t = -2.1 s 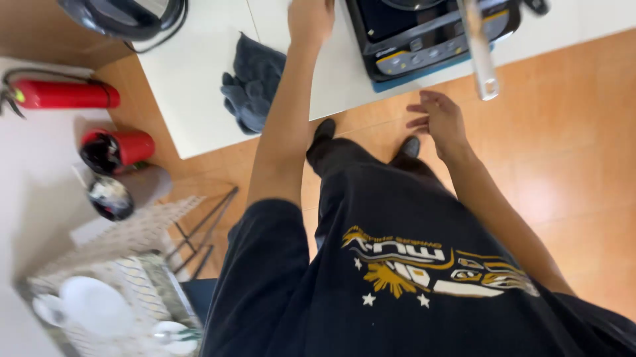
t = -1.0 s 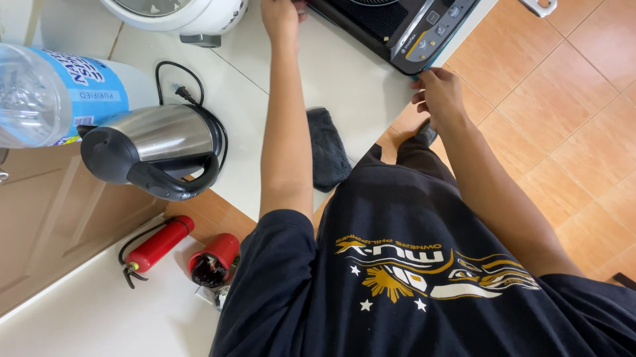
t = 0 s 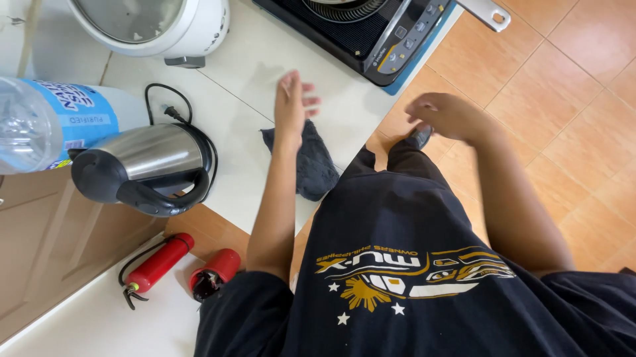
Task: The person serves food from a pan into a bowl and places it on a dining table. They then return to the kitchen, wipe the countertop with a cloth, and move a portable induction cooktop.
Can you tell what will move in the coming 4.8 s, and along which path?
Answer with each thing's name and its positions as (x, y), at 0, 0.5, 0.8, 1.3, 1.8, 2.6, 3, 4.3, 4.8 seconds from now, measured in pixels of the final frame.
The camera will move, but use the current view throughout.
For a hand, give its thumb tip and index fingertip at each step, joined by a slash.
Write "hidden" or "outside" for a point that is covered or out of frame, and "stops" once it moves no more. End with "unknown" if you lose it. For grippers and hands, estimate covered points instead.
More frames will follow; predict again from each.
steel frying pan: (343, 2) outside outside outside hidden hidden hidden hidden hidden
left hand: (297, 74)/(299, 73) (395, 27)/(387, 17) (439, 37)/(418, 20) (635, 28)/(622, 6) outside outside outside unknown
right hand: (416, 107)/(410, 109) outside (457, 43)/(475, 50) outside outside outside unknown

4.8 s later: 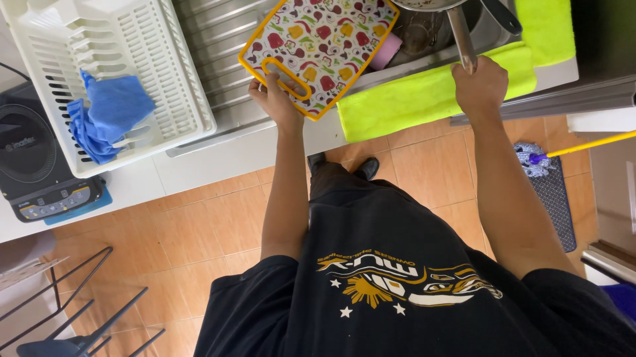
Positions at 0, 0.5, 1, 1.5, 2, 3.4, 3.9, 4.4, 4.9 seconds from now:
steel frying pan: (429, 4) (406, 9) (425, 3) (417, 9) (423, 14) (207, 65) hidden hidden hidden
black-handled slotted spoon: (495, 10) (470, 14) (473, 15) (465, 22) (467, 25) hidden hidden hidden hidden
vegetable-print cutting board with orange rim: (320, 46) (319, 50) (318, 46) (316, 48) (312, 42) (231, 17) (231, 17) (231, 17) hidden
left hand: (273, 72)/(263, 75) (280, 77)/(270, 76) (279, 85)/(263, 81) (281, 83)/(267, 79) (264, 64)/(268, 62) (179, 181)/(171, 172) (112, 235)/(99, 231) (58, 251)/(51, 251) (20, 197)/(0, 203)
right hand: (455, 67)/(468, 77) (434, 69)/(457, 80) (432, 69)/(450, 82) (428, 76)/(449, 58) (430, 76)/(441, 58) (198, 177)/(193, 166) (104, 223)/(109, 215) (73, 234)/(79, 226) (60, 239)/(70, 231)

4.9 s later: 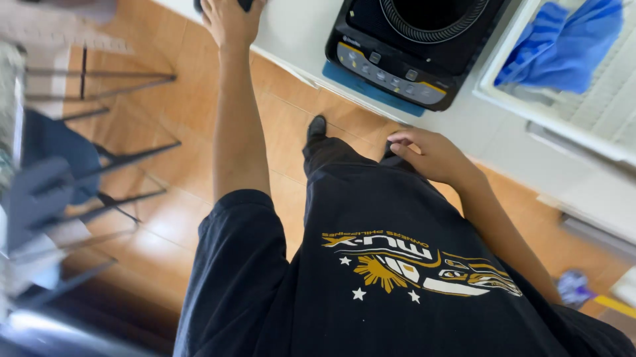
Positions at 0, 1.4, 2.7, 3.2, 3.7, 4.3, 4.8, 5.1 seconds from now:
dark gray cloth: (229, 5) hidden hidden (499, 89) (490, 117) (482, 142) (466, 39) outside
left hand: (265, 1)/outside (382, 126)/(367, 115) (377, 118)/(371, 105) (369, 112)/(367, 100) (399, 123)/(397, 110) (434, 131)/(432, 119) (353, 133)/(349, 118) (303, 114)/(304, 103)

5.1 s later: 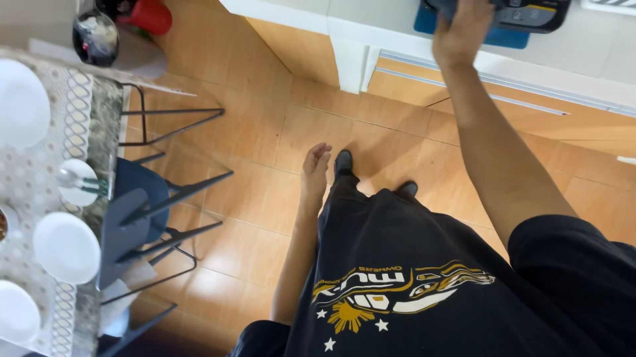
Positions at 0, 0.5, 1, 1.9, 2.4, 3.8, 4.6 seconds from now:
dark gray cloth: (447, 8) (370, 16) (388, 85) (418, 201) (519, 237) (553, 220) (529, 207)
left hand: (326, 153)/(326, 144) (261, 136)/(265, 130) (247, 167)/(249, 158) (413, 201)/(416, 181) (479, 212)/(494, 216) (524, 200)/(526, 187) (480, 160)/(482, 156)
right hand: (443, 13)/outside (364, 20)/outside unknown

